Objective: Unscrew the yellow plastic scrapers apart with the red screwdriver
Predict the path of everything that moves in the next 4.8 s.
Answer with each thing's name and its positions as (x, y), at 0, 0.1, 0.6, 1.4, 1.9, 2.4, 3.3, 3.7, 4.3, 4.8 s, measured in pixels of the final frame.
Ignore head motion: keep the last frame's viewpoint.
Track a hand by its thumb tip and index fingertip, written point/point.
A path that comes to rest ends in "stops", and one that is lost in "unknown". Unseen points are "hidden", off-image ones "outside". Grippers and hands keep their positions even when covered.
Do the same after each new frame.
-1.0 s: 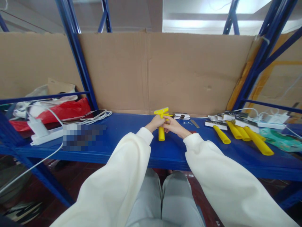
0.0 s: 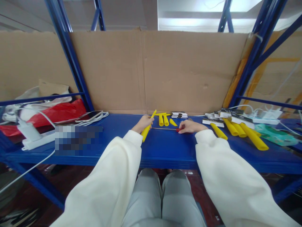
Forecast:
red screwdriver: (176, 130) (175, 130) (176, 126) (177, 126) (177, 126) (177, 126) (179, 122) stops
left hand: (153, 121)/(155, 121) (151, 123)/(152, 122) (149, 125)/(149, 124) (150, 124)/(148, 122) (149, 123)/(149, 122) (149, 123)/(149, 122) (153, 120)/(153, 120) (155, 118)/(156, 118) (155, 121)/(156, 122) (153, 123)/(154, 123)
right hand: (176, 134)/(180, 131) (176, 133)/(179, 131) (177, 129)/(179, 128) (176, 129)/(180, 128) (176, 129)/(180, 128) (177, 128)/(180, 128) (180, 124)/(180, 123) (182, 124)/(182, 123) stops

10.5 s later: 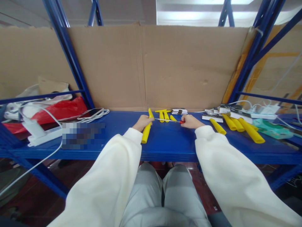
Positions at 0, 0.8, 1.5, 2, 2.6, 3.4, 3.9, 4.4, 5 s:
yellow plastic scraper: (149, 125) (149, 125) (164, 128) stops
red screwdriver: (180, 122) (178, 125) (174, 125) stops
left hand: (153, 121)/(152, 122) (153, 119)/(153, 120) (169, 122)/(169, 123) stops
right hand: (182, 124)/(181, 123) (181, 127)/(179, 125) (171, 121)/(173, 120) (170, 121)/(173, 121) (173, 121)/(174, 121) (175, 121)/(174, 120) (182, 115)/(181, 115) (189, 118)/(186, 119) (190, 115)/(188, 115)

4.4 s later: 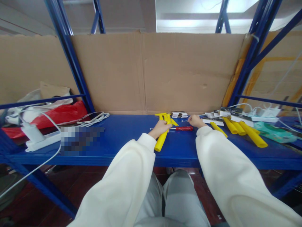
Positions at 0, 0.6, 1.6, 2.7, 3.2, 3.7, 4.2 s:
yellow plastic scraper: (164, 133) (164, 133) (174, 125) (150, 129) stops
red screwdriver: (176, 129) (176, 129) (176, 129) (176, 129) (176, 129) (178, 128) (180, 123)
left hand: (170, 127)/(170, 129) (170, 126)/(170, 128) (178, 117)/(179, 116) (153, 124)/(150, 118) (153, 124)/(151, 118) (152, 124)/(150, 117) (151, 124)/(149, 117)
right hand: (189, 121)/(187, 122) (191, 118)/(189, 118) (187, 120)/(183, 120) (182, 121)/(179, 120) (186, 121)/(180, 119) (178, 129)/(180, 129) (180, 125)/(180, 124)

